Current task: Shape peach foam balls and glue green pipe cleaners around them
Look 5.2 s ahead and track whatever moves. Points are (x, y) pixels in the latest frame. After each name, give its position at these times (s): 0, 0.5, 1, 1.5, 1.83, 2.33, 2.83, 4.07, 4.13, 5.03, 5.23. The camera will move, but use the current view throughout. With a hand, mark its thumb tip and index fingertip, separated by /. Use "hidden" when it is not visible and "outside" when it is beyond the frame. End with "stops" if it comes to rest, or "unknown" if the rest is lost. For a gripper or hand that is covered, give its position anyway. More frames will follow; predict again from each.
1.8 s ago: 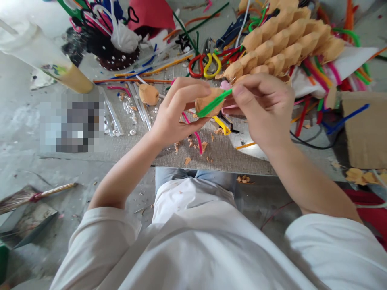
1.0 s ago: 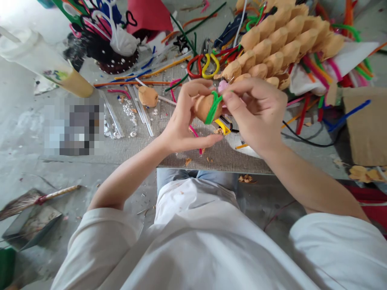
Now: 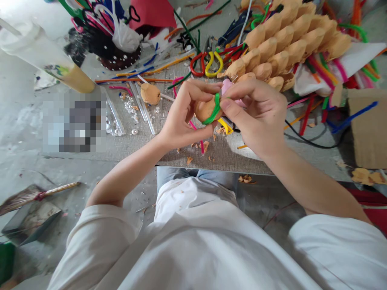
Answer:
peach ball wrapped with green pipe cleaner: (208, 110) (211, 111) (212, 99) (213, 98) (205, 89) (207, 88) (201, 84) (203, 88) stops
pink hot glue gun: (229, 89) (229, 89) (229, 89) (234, 97) (237, 101) (286, 55) hidden (295, 92) (295, 92) (295, 87) (296, 86)
left hand: (216, 129)/(212, 102) (217, 134)/(216, 104) (215, 123)/(214, 90) (214, 128)/(213, 93) (208, 120)/(202, 79) (207, 122)/(186, 69) (207, 120)/(180, 71) (208, 124)/(184, 77) stops
right hand: (220, 102)/(223, 106) (221, 109)/(228, 108) (228, 103)/(232, 104) (228, 108)/(224, 110) (232, 112)/(230, 92) (260, 75)/(269, 59) unknown

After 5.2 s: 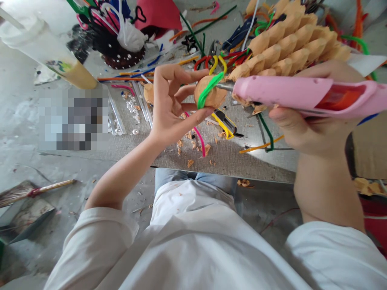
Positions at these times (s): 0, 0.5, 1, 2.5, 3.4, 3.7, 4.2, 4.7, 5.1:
peach ball wrapped with green pipe cleaner: (210, 92) (211, 92) (209, 90) (217, 99) (213, 102) stops
pink hot glue gun: (305, 95) (308, 92) (289, 103) (275, 112) stops
left hand: (213, 130)/(190, 79) (213, 130)/(191, 78) (210, 123)/(188, 77) (208, 124)/(215, 112) (211, 125)/(203, 111) (210, 125)/(204, 84) (215, 117)/(215, 99) (213, 119)/(212, 111) (213, 117)/(209, 110)
right hand: (266, 112)/(269, 80) (267, 113)/(263, 97) (257, 115)/(267, 91) (230, 96)/(236, 100) (223, 104)/(220, 80) (219, 104)/(220, 80) (214, 107)/(214, 82) (207, 117)/(212, 82) (215, 109)/(210, 79)

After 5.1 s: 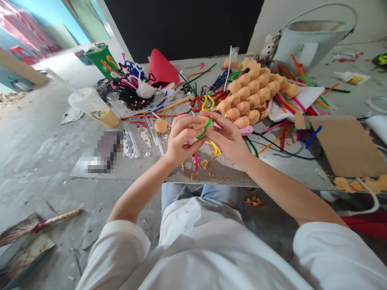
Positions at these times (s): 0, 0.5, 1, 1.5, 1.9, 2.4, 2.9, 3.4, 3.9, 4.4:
peach ball wrapped with green pipe cleaner: (204, 127) (203, 124) (203, 123) (204, 121) (202, 124) (196, 115) (189, 125) hidden hidden hidden
pink hot glue gun: (244, 130) (244, 130) (244, 130) (244, 130) (244, 130) (244, 130) (225, 131) (235, 109) (228, 116) (225, 117)
left hand: (206, 138)/(202, 133) (203, 136)/(201, 126) (197, 129)/(195, 129) (190, 122)/(197, 123) (200, 130)/(199, 128) (200, 125)/(197, 106) (196, 132)/(191, 111) (213, 121)/(200, 127) (209, 121)/(204, 106) (204, 121)/(208, 116)
right hand: (205, 133)/(200, 115) (204, 132)/(202, 112) (202, 135)/(201, 114) (205, 131)/(204, 112) (203, 134)/(203, 115) (211, 126)/(205, 113) (232, 135)/(226, 127) (240, 108)/(219, 121) (225, 118)/(217, 131) (224, 120)/(220, 133)

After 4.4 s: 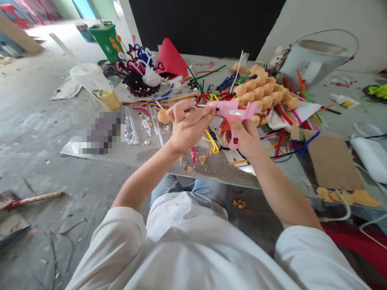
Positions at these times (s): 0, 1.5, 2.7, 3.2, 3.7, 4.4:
peach ball wrapped with green pipe cleaner: hidden (191, 118) (189, 111) (187, 110) (185, 114) (186, 117)
pink hot glue gun: (232, 114) (249, 106) (231, 142) stops
peach egg carton tray: (262, 92) (262, 92) (254, 79) (243, 93) (238, 78) (238, 78)
left hand: (209, 116)/(214, 112) (106, 251)/(106, 252) (189, 130)/(190, 110) (189, 129)/(190, 113) (190, 128)/(191, 118) (191, 130)/(191, 122)
right hand: (231, 116)/(223, 130) (255, 107)/(237, 122) (257, 108)/(251, 112) (232, 88)/(232, 90) (211, 90)/(213, 88) outside

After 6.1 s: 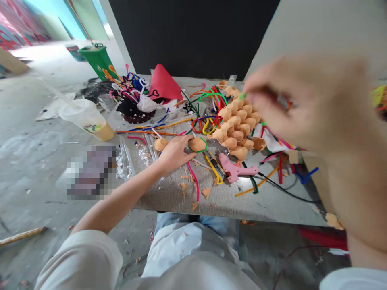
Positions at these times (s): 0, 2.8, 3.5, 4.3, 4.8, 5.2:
peach ball wrapped with green pipe cleaner: (198, 144) (218, 137) (209, 51) (195, 136) (193, 143) (196, 145)
pink hot glue gun: (235, 169) (235, 169) (235, 169) (235, 169) (231, 167) (240, 163)
peach egg carton tray: (238, 125) (242, 122) (233, 58) (191, 93) stops
long green pipe cleaner: (241, 97) hidden (360, 59) (237, 144) stops
left hand: (194, 154)/(193, 140) (219, 142)/(215, 136) (201, 54)/(216, 51) (196, 144)/(192, 132) (195, 154)/(195, 139) (195, 148)/(196, 140)

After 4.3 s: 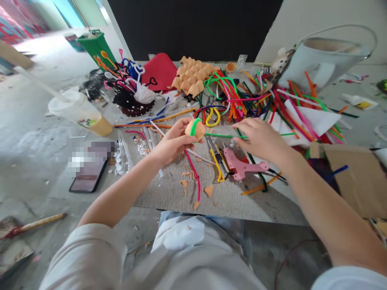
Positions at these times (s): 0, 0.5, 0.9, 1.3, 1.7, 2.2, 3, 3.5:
peach ball wrapped with green pipe cleaner: (195, 130) (194, 138) (197, 140) (202, 145) (206, 149) stops
pink hot glue gun: (242, 167) (236, 163) (247, 158) (272, 144) (263, 161) (259, 166) stops
left hand: (197, 139)/(192, 125) (196, 150)/(196, 133) (196, 143)/(198, 134) (202, 152)/(210, 136) (208, 163)/(210, 143) (209, 162)/(208, 144) (210, 161)/(209, 144) (213, 166)/(210, 144)
right hand: (235, 137)/(230, 128) (239, 163)/(231, 150) (253, 165)/(248, 150) (257, 152)/(256, 149) (238, 166)/(246, 163) (235, 170)/(245, 167) stops

